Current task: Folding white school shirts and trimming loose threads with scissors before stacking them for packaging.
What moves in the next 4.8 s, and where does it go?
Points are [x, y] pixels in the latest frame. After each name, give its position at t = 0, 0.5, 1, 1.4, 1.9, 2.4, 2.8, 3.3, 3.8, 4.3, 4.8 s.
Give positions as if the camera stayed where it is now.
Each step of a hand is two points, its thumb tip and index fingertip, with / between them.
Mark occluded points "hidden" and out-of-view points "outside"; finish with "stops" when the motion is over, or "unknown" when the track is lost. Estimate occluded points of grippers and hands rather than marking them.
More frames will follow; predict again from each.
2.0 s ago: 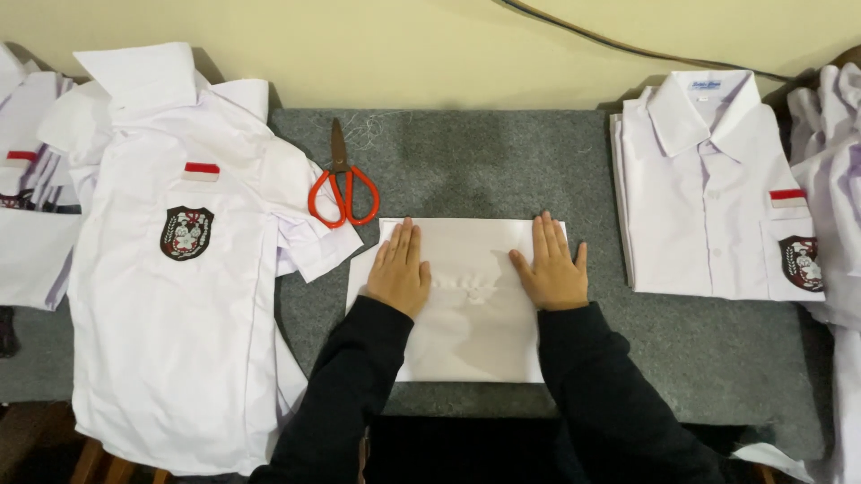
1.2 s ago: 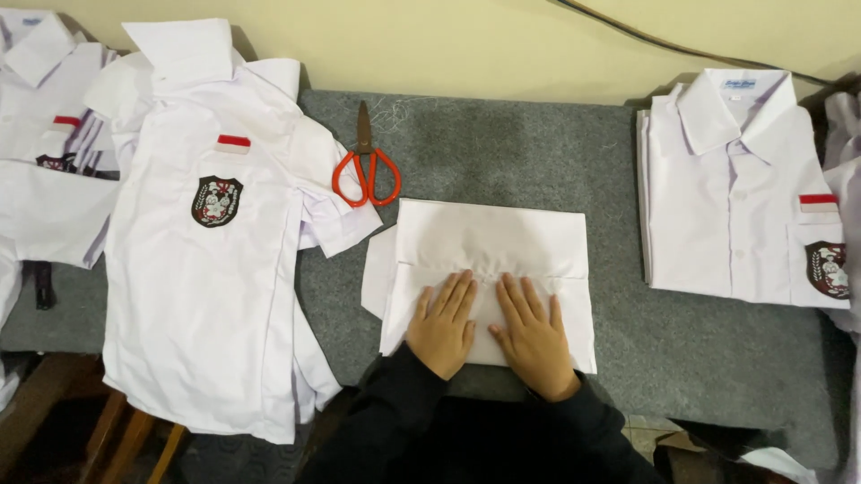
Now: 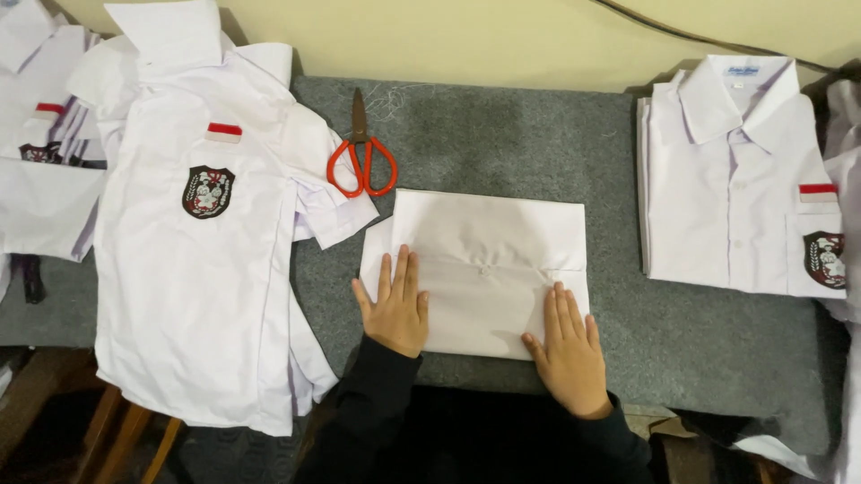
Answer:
folded white school shirt: [484, 276] [484, 276] [484, 276] [484, 276] [491, 275] [602, 190] [537, 222] [523, 251] [522, 274] [508, 271] [508, 271]
left hand: [424, 289]/[411, 253] [423, 290]/[411, 254] [367, 277]/[353, 237] [295, 339]/[304, 289] [414, 336]/[417, 304] [476, 240]/[498, 210] [425, 214]/[462, 218] [446, 303]/[432, 277] [456, 352]/[439, 309] [462, 169]/[459, 164] [463, 178]/[460, 177]
right hand: [524, 335]/[551, 291] [536, 319]/[571, 286] [604, 317]/[649, 293] [582, 288]/[595, 291] [583, 268]/[579, 255] [666, 165]/[632, 108] [546, 326]/[512, 303] [597, 330]/[609, 322] [606, 347]/[612, 334] [522, 185]/[530, 171] [480, 166]/[496, 171]

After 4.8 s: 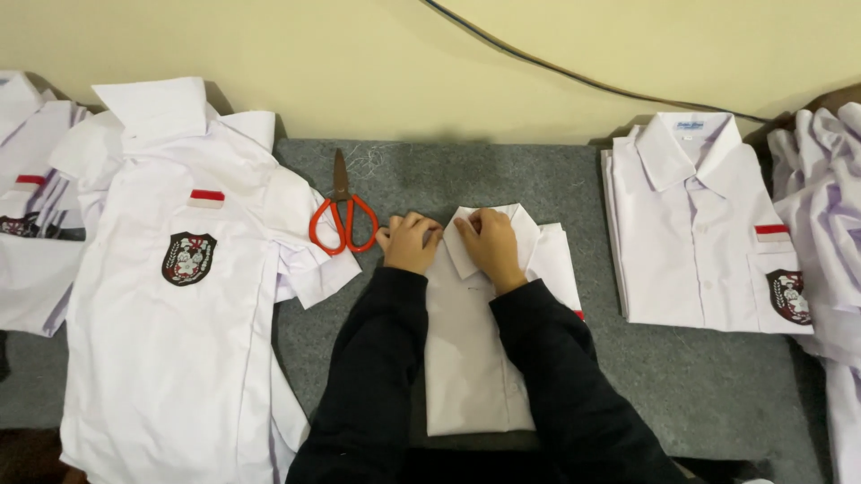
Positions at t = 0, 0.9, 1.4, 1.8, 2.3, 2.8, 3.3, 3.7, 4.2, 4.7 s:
left hand: [440, 232]/[437, 230] [438, 231]/[434, 231] [427, 230]/[431, 226] [441, 229]/[439, 226] [441, 232]/[439, 228] [440, 228]/[435, 231] [429, 226]/[429, 228] [441, 227]/[440, 225] [450, 240]/[449, 227] [503, 260]/[501, 234]
right hand: [455, 220]/[471, 224] [450, 220]/[470, 222] [459, 216]/[469, 220] [459, 216]/[470, 218] [453, 217]/[464, 221] [463, 215]/[471, 219] [459, 219]/[467, 208] [453, 230]/[451, 218] [542, 197]/[547, 185] [506, 252]/[517, 223]

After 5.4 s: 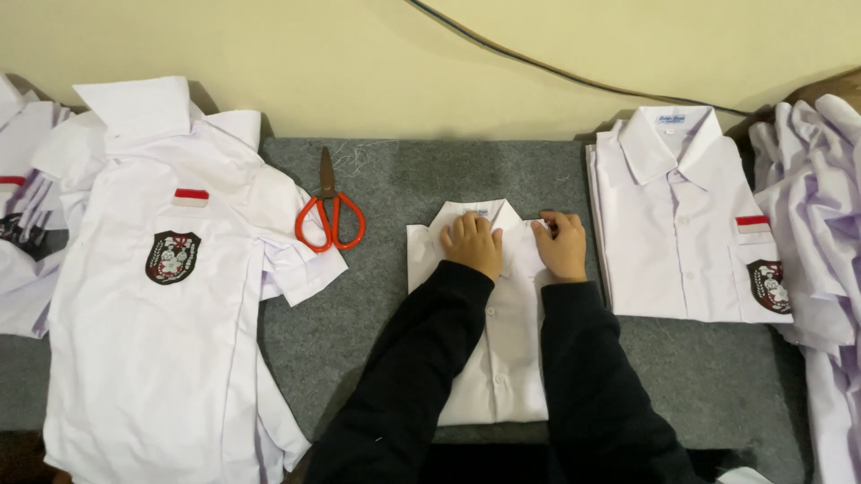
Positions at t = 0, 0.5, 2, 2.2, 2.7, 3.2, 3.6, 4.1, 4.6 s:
left hand: [501, 231]/[486, 232] [499, 229]/[487, 232] [490, 254]/[502, 235] [487, 253]/[501, 233] [488, 252]/[499, 230] [492, 265]/[500, 234] [473, 250]/[457, 256] [475, 263]/[471, 265] [473, 258]/[468, 262]
right hand: [534, 224]/[543, 216] [538, 218]/[544, 225] [486, 333]/[491, 290] [490, 363]/[512, 344] [504, 399]/[500, 412] [495, 398]/[500, 409] [493, 404]/[497, 384] [492, 405]/[497, 379] [495, 406]/[498, 394]

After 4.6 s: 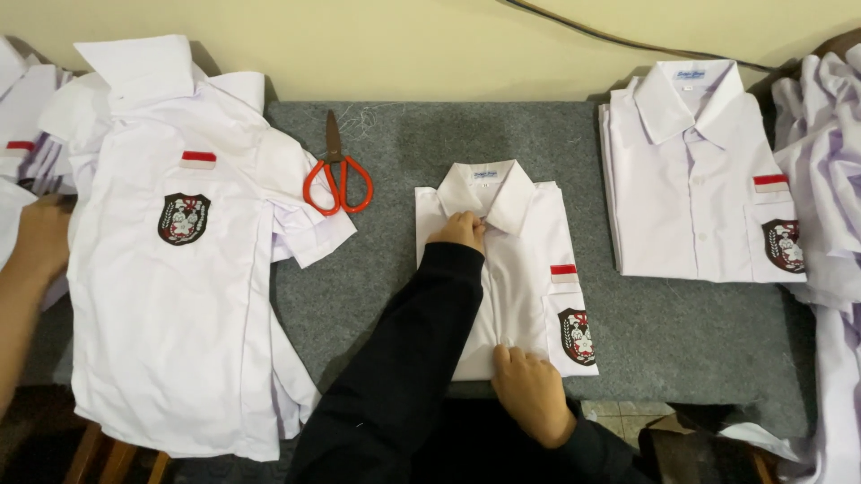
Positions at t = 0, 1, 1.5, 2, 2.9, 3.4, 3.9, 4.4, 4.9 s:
left hand: [481, 225]/[476, 228] [514, 274]/[512, 238] [520, 285]/[521, 246] [536, 333]/[535, 287] [540, 357]/[561, 320] [427, 185]/[417, 194] [422, 187]/[412, 196] [428, 180]/[417, 192] [521, 268]/[527, 242]
right hand: [502, 368]/[506, 357] [512, 264]/[519, 237] [517, 236]/[531, 212] [510, 229]/[537, 195] [559, 204]/[567, 210] [549, 183]/[561, 198] [552, 177]/[567, 190] [549, 175]/[565, 193] [514, 282]/[530, 247]

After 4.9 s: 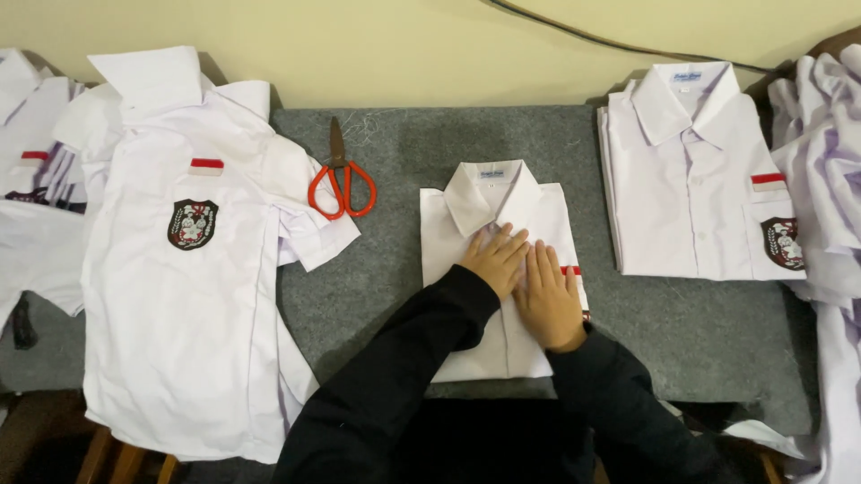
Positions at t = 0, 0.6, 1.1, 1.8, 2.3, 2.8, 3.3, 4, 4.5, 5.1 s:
left hand: [522, 270]/[528, 244] [521, 281]/[526, 245] [517, 274]/[524, 242] [518, 277]/[524, 242] [518, 278]/[525, 242] [518, 279]/[524, 243] [521, 275]/[527, 243] outside/[13, 237] [468, 223]/[474, 220] [440, 221]/[445, 211]
right hand: [515, 283]/[530, 248] [513, 333]/[529, 283] [506, 399]/[495, 352] [523, 401]/[544, 343] [483, 435]/[476, 378] [494, 383]/[480, 386] [483, 273]/[476, 266] [381, 106]/[376, 96] [431, 132]/[430, 126] [449, 187]/[468, 188]

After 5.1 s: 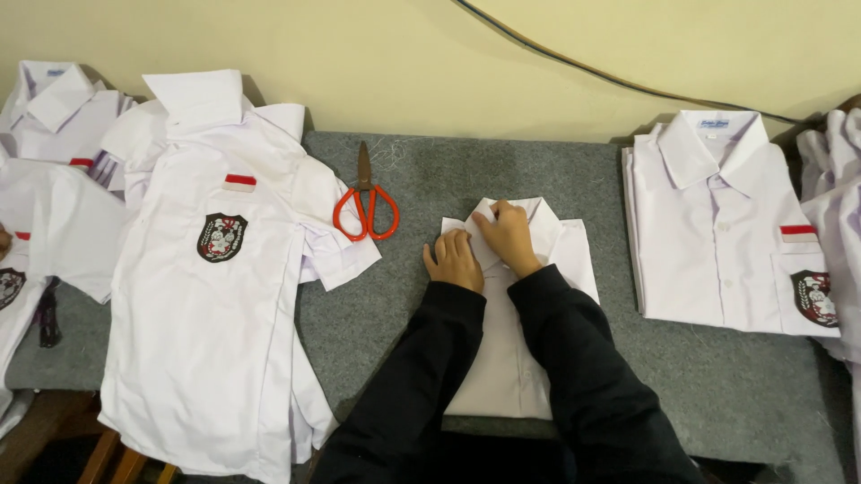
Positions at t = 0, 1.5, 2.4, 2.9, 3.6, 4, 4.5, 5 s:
left hand: [462, 248]/[468, 238] [465, 259]/[467, 225] [461, 223]/[456, 219] [464, 259]/[461, 225] [491, 391]/[480, 343] [487, 400]/[478, 357] [502, 291]/[506, 262] [495, 291]/[504, 258]
right hand: [473, 215]/[491, 217] [474, 221]/[476, 214] [473, 220]/[470, 201] [468, 225]/[460, 206] [444, 249]/[434, 222] [444, 242]/[439, 212] [462, 387]/[477, 335] [469, 401]/[480, 345]

